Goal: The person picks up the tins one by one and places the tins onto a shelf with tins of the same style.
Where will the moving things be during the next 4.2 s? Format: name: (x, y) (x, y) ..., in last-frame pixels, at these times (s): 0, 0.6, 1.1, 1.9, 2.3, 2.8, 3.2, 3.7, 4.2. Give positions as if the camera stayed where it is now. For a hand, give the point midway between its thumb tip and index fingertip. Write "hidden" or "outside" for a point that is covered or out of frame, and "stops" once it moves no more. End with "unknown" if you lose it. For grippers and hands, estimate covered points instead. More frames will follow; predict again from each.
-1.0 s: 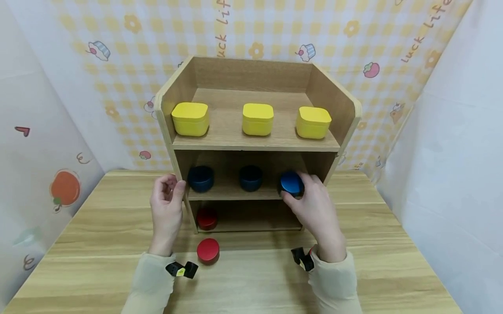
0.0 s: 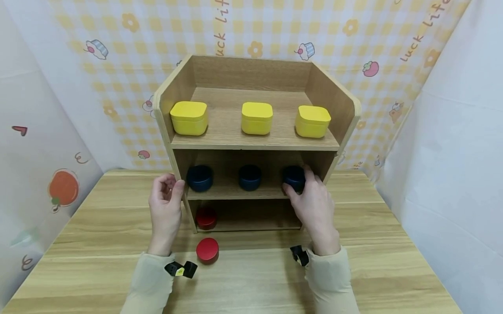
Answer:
right hand: (292, 175) (292, 182) (278, 195) (228, 227) (218, 233) (210, 240) (205, 244) (201, 252) (201, 256)

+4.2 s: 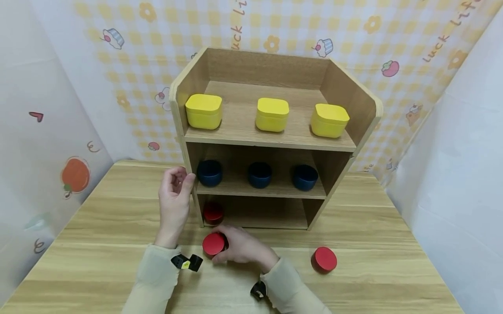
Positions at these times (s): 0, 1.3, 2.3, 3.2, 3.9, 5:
round red tin: (215, 244) (246, 220) (255, 214) stops
right hand: (208, 250) (239, 223) (249, 214) (252, 213) (252, 212) (260, 218)

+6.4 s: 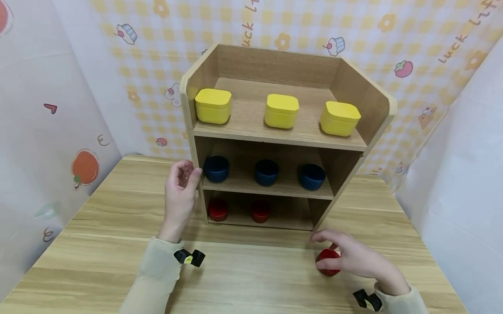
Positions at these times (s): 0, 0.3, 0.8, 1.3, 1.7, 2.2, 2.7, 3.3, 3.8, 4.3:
round red tin: (328, 263) (328, 263) (328, 262) (328, 262) (329, 262) (326, 260) (318, 245) (298, 230) (296, 220) (296, 216)
right hand: (313, 255) (319, 257) (323, 255) (324, 261) (326, 266) (324, 263) (313, 246) (292, 230) (289, 218) (291, 214)

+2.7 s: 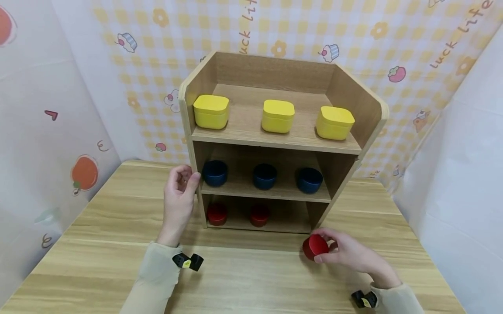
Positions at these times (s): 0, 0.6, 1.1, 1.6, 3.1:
round red tin: (316, 248) (296, 233) (294, 223) (294, 220) (295, 218)
right hand: (311, 249) (291, 233) (288, 221) (289, 217) (290, 216)

